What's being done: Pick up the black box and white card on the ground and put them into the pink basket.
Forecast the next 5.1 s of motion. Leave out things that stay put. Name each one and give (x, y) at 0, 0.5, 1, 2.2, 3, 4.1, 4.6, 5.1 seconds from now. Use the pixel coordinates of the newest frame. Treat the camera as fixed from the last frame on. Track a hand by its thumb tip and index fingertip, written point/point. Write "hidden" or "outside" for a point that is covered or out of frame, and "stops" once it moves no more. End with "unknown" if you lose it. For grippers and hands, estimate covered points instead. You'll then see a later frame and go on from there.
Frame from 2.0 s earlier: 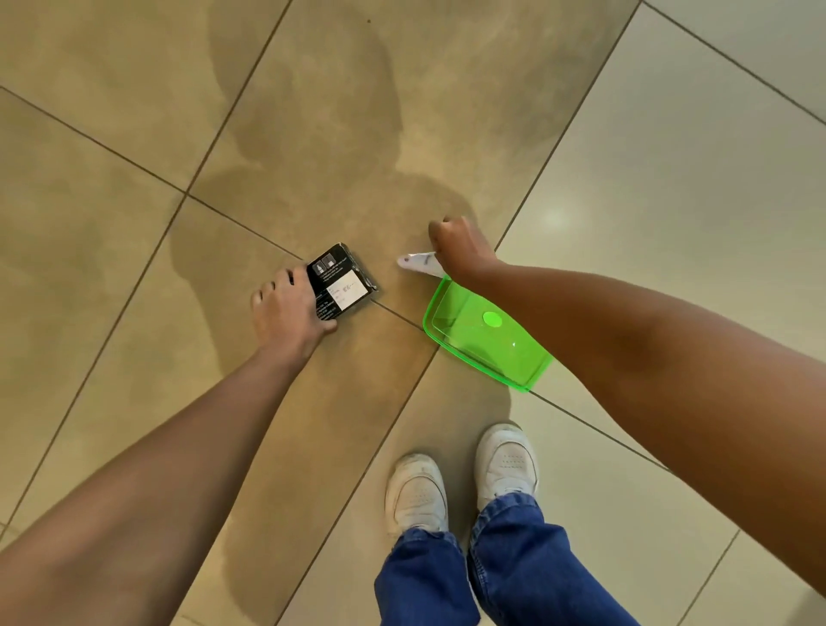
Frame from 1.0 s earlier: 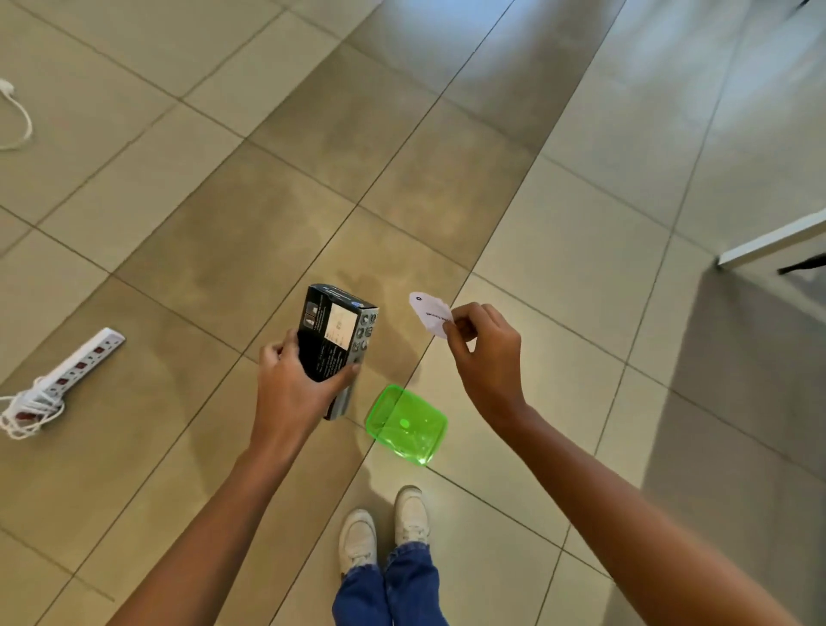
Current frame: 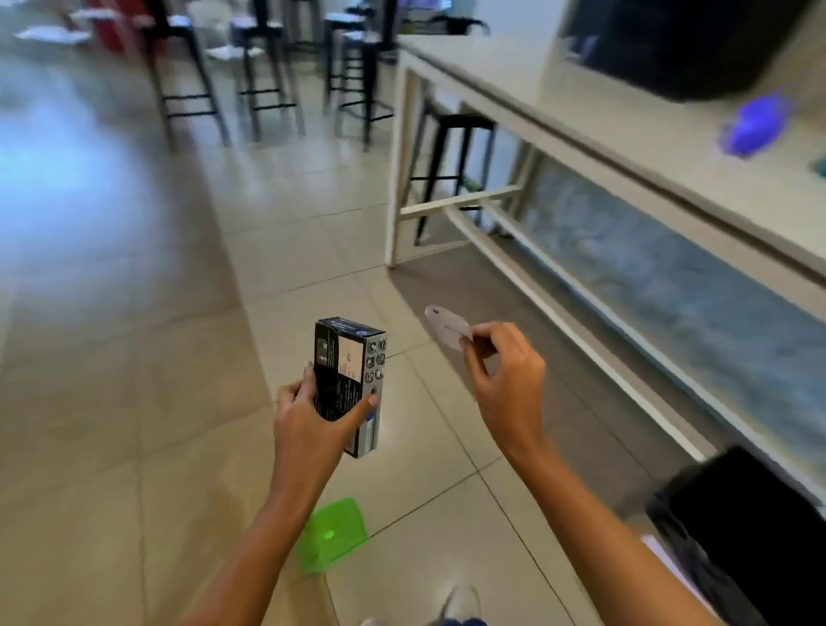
small black box: (347, 383) outside hidden outside outside outside stops
white card: (449, 328) outside hidden outside outside outside outside outside
left hand: (372, 394)/(322, 353) outside unknown
right hand: (466, 343)/(467, 335) outside unknown

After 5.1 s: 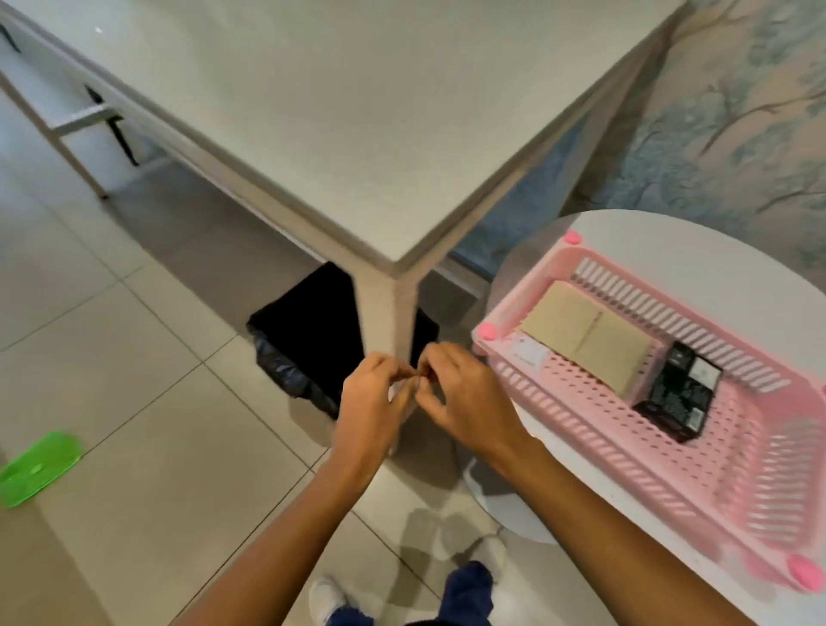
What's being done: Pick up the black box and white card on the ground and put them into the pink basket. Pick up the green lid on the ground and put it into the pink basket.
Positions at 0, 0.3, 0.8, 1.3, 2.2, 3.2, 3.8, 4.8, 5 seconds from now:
translucent green lid: (37, 469) (37, 469) (37, 469) (37, 469) (37, 469) outside outside outside outside
left hand: (417, 383)/(416, 378) (180, 408)/(180, 404) outside outside outside outside outside outside outside
right hand: (421, 378)/(426, 374) (196, 404)/(201, 401) outside outside outside outside outside outside outside

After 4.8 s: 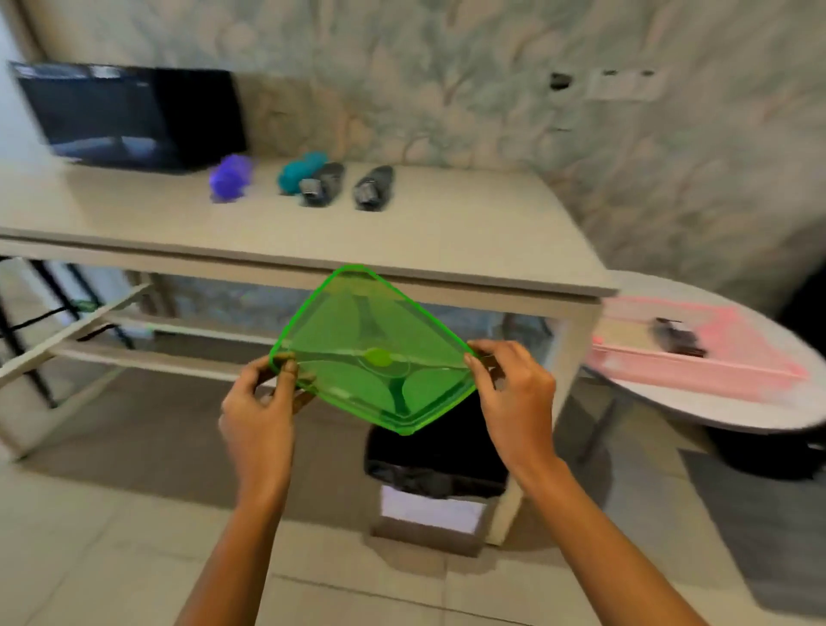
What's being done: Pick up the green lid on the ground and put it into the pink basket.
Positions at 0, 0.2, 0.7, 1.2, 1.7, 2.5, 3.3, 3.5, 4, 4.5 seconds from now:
small black box: (679, 338) (679, 338) (679, 338) (679, 338) (690, 336) (672, 326) (659, 353) (659, 356) (665, 360) (667, 355)
translucent green lid: (377, 352) (575, 358) (814, 375) (797, 293) (759, 315) (737, 321) (712, 341) (706, 346) stops
left hand: (289, 364)/(290, 360) (498, 361)/(498, 356) (743, 350)/(736, 341) (718, 294)/(716, 290) (709, 334)/(703, 322) (700, 337)/(668, 314) (655, 358)/(668, 338) (660, 362)/(667, 342) (668, 355)/(670, 339) (680, 317)/(686, 313)
right hand: (470, 358)/(471, 347) (689, 379)/(694, 365) outside outside (800, 323)/(802, 317) (782, 318)/(782, 313) (771, 344)/(760, 334) (766, 346)/(753, 339) (754, 348)/(738, 351) (716, 322)/(712, 325)

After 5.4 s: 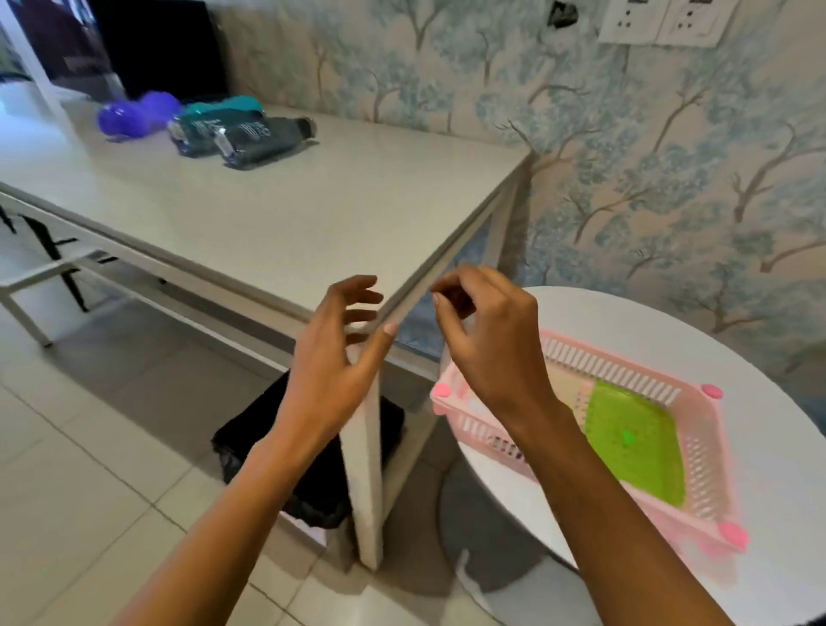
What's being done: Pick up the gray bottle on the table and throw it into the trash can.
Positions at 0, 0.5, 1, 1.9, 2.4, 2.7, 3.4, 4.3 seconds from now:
gray translucent bottle: (213, 132) (213, 132) (213, 132) (213, 132) (211, 132) (216, 134) (150, 99) outside
gray translucent bottle: (263, 141) (263, 141) (263, 141) (263, 141) (255, 140) (260, 142) (172, 106) outside
left hand: (401, 323)/(378, 277) outside/(14, 243) outside (130, 86)/(140, 80) (214, 121)/(218, 107) (215, 127)/(216, 122) (143, 96)/(153, 80) outside/(6, 129)
right hand: (439, 293)/(438, 291) (120, 240)/(110, 225) (80, 99)/(84, 90) (171, 106)/(174, 93) (217, 126)/(250, 106) (231, 144)/(257, 116) (158, 103)/(191, 89) outside/(7, 179)

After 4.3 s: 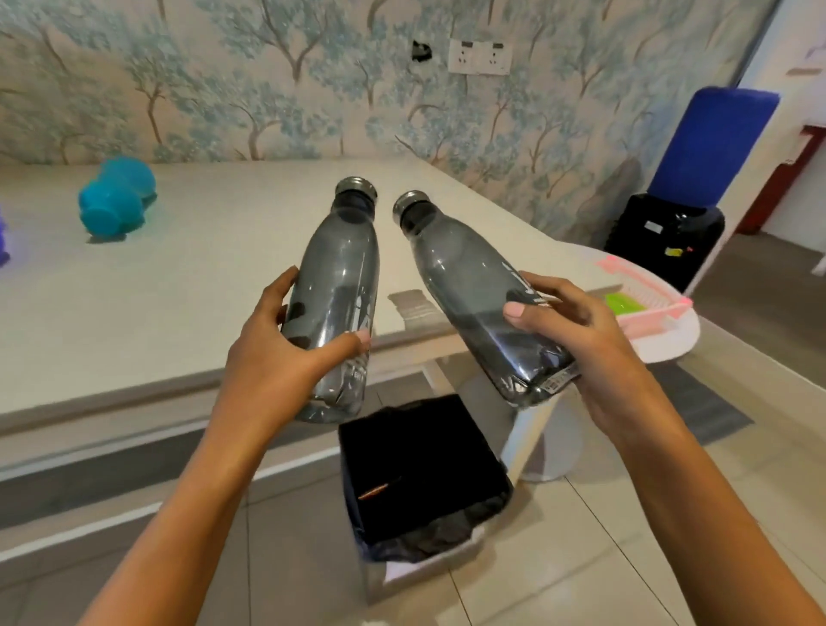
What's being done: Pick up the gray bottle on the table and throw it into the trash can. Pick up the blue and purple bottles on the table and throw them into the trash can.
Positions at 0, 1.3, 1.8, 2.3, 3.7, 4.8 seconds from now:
gray translucent bottle: (334, 305) (405, 493) (383, 503) (385, 511) (402, 490) hidden
gray translucent bottle: (483, 301) (480, 476) (435, 483) (432, 489) (432, 489) hidden
left hand: (374, 335)/(301, 256) (425, 489)/(404, 498) (401, 501)/(387, 500) (404, 508)/(382, 507) (364, 513)/(369, 512) (394, 386)/(403, 374)
right hand: (511, 312)/(509, 279) (468, 463)/(475, 480) (431, 466)/(435, 477) (448, 466)/(444, 459) (436, 462)/(450, 464) (442, 357)/(434, 352)

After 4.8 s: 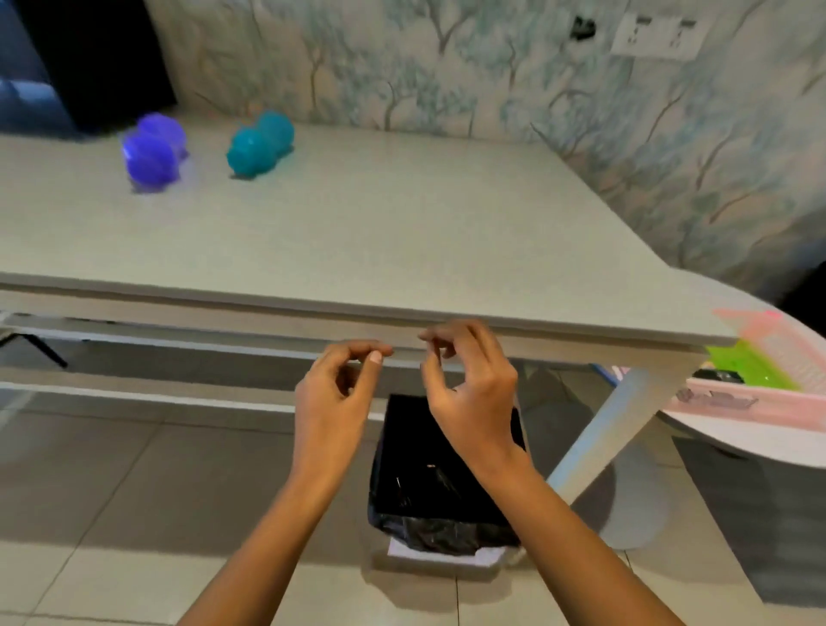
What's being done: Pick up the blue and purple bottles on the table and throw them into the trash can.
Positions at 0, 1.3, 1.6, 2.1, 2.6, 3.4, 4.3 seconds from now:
turquoise blue bottle: (261, 145) (241, 131) (248, 131) (277, 130) (394, 187) (474, 446) (451, 470)
left hand: (376, 354)/(390, 346) (227, 224)/(220, 199) (229, 224)/(222, 199) (230, 225)/(220, 202) (313, 259)/(331, 269) (375, 434)/(385, 428) (373, 461)/(389, 462)
right hand: (438, 344)/(432, 336) (217, 166)/(239, 127) (242, 156)/(259, 129) (278, 165)/(299, 142) (416, 271)/(442, 237) (548, 485)/(558, 460) (488, 502)/(484, 481)

